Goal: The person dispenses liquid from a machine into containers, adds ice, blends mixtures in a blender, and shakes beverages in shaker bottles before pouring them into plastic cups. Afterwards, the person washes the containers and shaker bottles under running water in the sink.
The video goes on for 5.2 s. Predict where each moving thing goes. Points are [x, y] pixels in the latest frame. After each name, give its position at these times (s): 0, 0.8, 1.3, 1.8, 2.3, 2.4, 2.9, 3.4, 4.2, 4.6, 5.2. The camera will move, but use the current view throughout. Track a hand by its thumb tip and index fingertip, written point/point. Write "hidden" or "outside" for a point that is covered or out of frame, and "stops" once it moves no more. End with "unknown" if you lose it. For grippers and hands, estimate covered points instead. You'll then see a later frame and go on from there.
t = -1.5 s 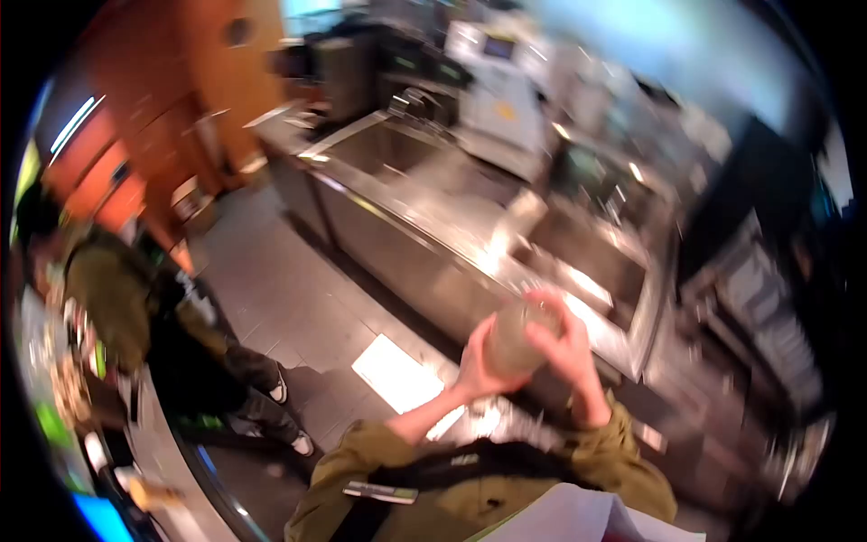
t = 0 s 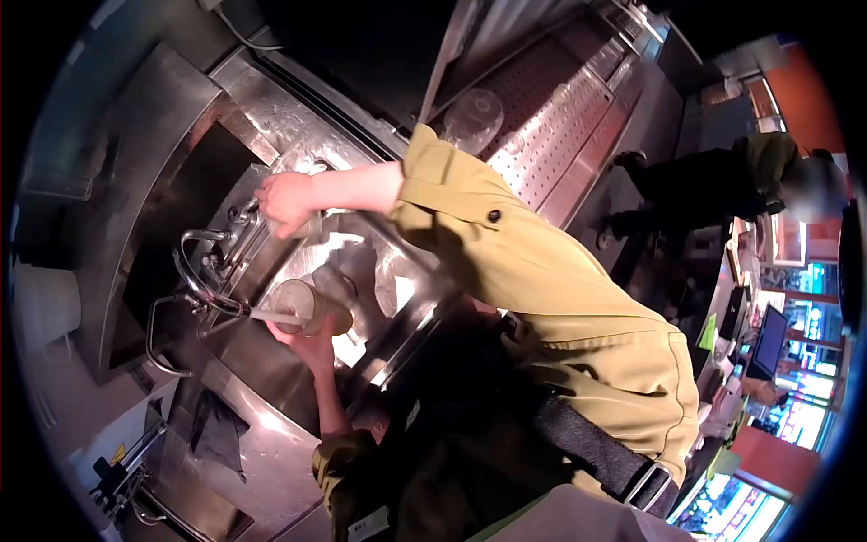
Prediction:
frosted shaker bottle: [309, 309] [301, 346] [272, 388] [264, 424] [270, 397] [270, 400] [275, 366] [332, 322] [321, 311] [300, 343] [295, 378]
translucent shaker lid: [295, 217] [354, 255] [331, 305] [335, 309] [339, 313] [333, 312] [351, 296] [412, 219] [536, 86] hidden hidden
clear plastic bottle: hidden hidden hidden hidden hidden hidden hidden [575, 113] [577, 141] [323, 277] [311, 306]
left hand: [328, 315]/[266, 316] [276, 334]/[261, 335] [265, 381]/[282, 357] [258, 398]/[267, 376] [255, 397]/[267, 365] [255, 401]/[269, 366] [268, 350]/[235, 357] [338, 321]/[276, 319] [316, 304]/[263, 326] [289, 350]/[280, 344] [289, 379]/[306, 356]
right hand: [284, 233]/[273, 204] [354, 233]/[353, 238] [333, 286]/[326, 299] [339, 335]/[330, 328] [341, 303]/[342, 293] [337, 318]/[330, 302] [346, 286]/[348, 267] [552, 120]/[573, 118] [565, 133]/[580, 123] [355, 272]/[344, 236] [312, 298]/[316, 265]

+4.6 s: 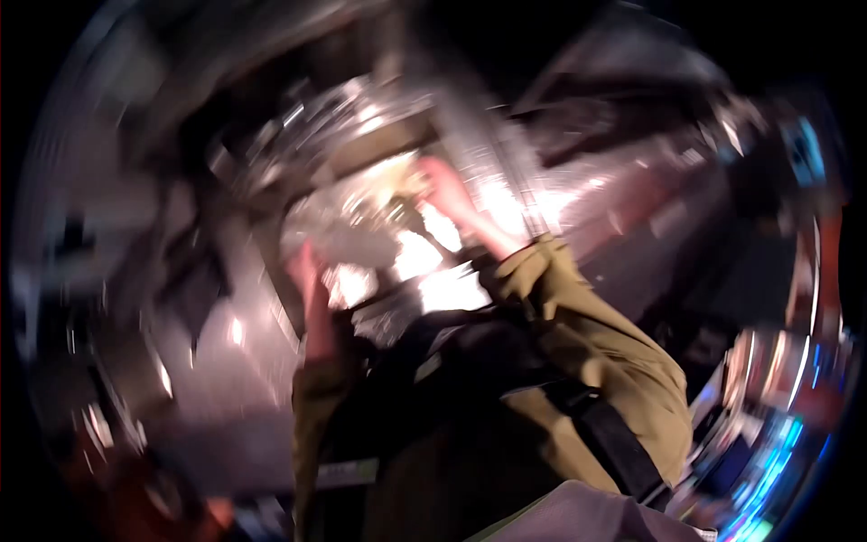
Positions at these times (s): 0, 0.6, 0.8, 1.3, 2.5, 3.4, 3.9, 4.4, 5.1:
frosted shaker bottle: [332, 237] [320, 271] [315, 276] [437, 202] [599, 159] stops
clear plastic bottle: [387, 184] [355, 215] [362, 215] [385, 214] [374, 233] [356, 218] [402, 226] [527, 181] [563, 130]
left hand: [314, 245]/[305, 241] [296, 276]/[322, 264] [302, 277]/[329, 266] [467, 224]/[472, 208] [408, 261]/[405, 253] [328, 230]/[330, 220] [348, 255]/[357, 251] [360, 269]/[355, 267] [375, 275]/[362, 253]
right hand: [415, 196]/[419, 163] [359, 210]/[376, 185] [335, 125]/[345, 101] [552, 182]/[574, 168] [394, 167]/[398, 137] [396, 197]/[383, 172] [424, 222]/[424, 183] [520, 174]/[557, 129] [506, 92]/[526, 68]

